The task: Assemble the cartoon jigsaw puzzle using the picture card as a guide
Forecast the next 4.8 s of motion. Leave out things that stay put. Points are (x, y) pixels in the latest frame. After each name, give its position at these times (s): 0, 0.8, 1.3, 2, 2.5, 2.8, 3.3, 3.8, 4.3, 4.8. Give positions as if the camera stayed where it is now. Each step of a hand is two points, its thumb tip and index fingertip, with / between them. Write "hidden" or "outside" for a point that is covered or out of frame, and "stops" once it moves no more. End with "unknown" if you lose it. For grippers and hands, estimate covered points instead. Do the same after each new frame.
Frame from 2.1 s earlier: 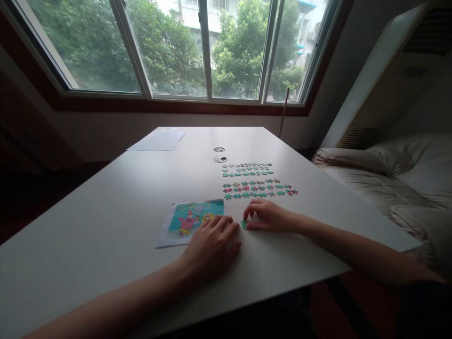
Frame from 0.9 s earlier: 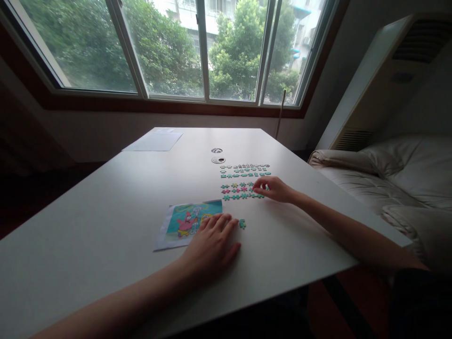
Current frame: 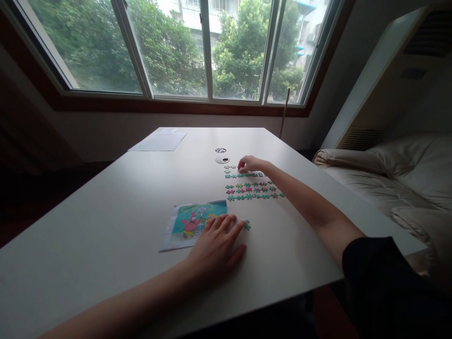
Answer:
green edge puzzle piece: (240, 170) (253, 215) (260, 221) (253, 222) stops
right hand: (241, 174)/(239, 171) (255, 219)/(255, 214) (260, 217)/(263, 215) (254, 227)/(254, 220) (253, 227)/(252, 219) (254, 224)/(253, 221) (253, 224)/(253, 221) (253, 224)/(252, 222) (256, 225)/(254, 221) (258, 224)/(256, 221)

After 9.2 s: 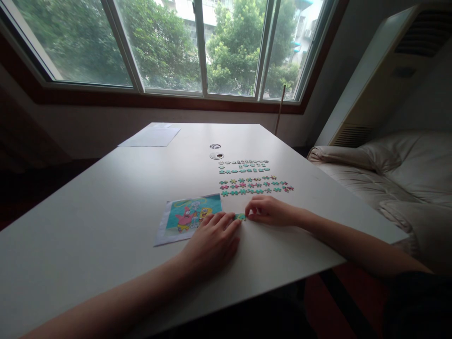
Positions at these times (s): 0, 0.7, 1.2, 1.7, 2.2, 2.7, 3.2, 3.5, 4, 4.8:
green edge puzzle piece: (240, 167) (240, 167) (240, 167) (240, 167) (240, 167) (240, 167) (240, 167) (239, 166) (234, 161) (258, 206)
left hand: (235, 238)/(242, 225) (234, 239)/(240, 226) (232, 241)/(238, 225) (232, 241)/(235, 221) (219, 230)/(209, 213) (219, 230)/(209, 212) (219, 231)/(209, 212) (219, 230)/(209, 212) (219, 230)/(210, 211) (229, 238)/(236, 225)
right hand: (252, 218)/(248, 217) (251, 219)/(246, 220) (251, 218)/(246, 219) (252, 218)/(246, 219) (252, 218)/(246, 220) (251, 191)/(248, 192) (241, 167)/(241, 164) (239, 171)/(239, 165) (237, 168)/(236, 165) (255, 201)/(257, 202)

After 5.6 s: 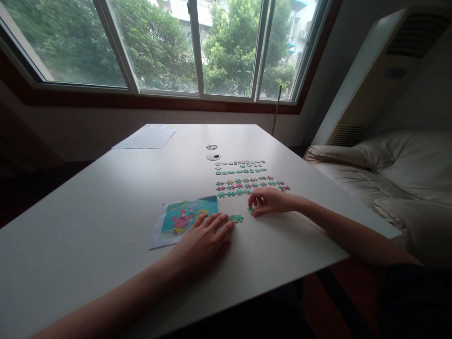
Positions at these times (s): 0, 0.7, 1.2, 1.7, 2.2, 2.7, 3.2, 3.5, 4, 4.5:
green edge puzzle piece: (251, 210) (242, 217) stops
right hand: (254, 218)/(251, 209) (246, 220)/(245, 215) stops

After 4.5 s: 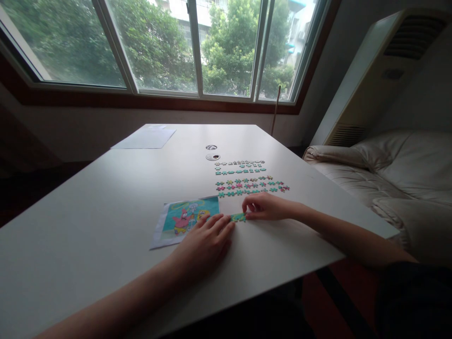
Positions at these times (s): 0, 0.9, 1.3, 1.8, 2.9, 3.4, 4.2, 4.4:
green edge puzzle piece: (218, 169) (218, 169) (217, 168) (218, 168) (247, 208) (249, 212) stops
right hand: (249, 218)/(246, 214) (226, 177)/(225, 178) (217, 169)/(218, 168) (217, 173)/(218, 169) (250, 210)/(252, 207) (253, 217)/(250, 210) (250, 219)/(249, 212) (249, 214)/(250, 211)

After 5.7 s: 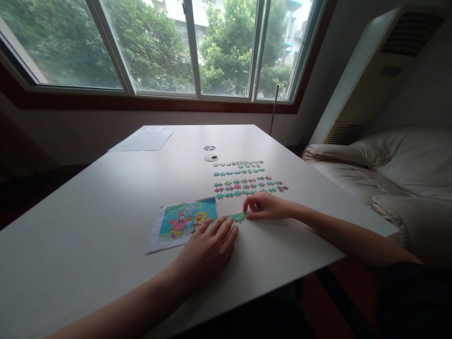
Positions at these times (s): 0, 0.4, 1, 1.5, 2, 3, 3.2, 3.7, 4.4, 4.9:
teal-green puzzle piece: (246, 167) (246, 167) (246, 167) (246, 167) (247, 167) (254, 210) stops
teal puzzle piece: (253, 167) (253, 167) (253, 167) (253, 167) (253, 167) (253, 167) (253, 167) (253, 167) (252, 166) (246, 184)
left hand: (229, 242)/(238, 231) (241, 244)/(249, 234) stops
right hand: (250, 218)/(246, 214) (250, 217)/(246, 214) (250, 187)/(247, 186) (249, 168)/(244, 166) (247, 169)/(246, 167) (255, 214)/(252, 212) (254, 205)/(251, 202) (262, 168)/(262, 168) (251, 168)/(252, 166) (250, 190)/(247, 186)

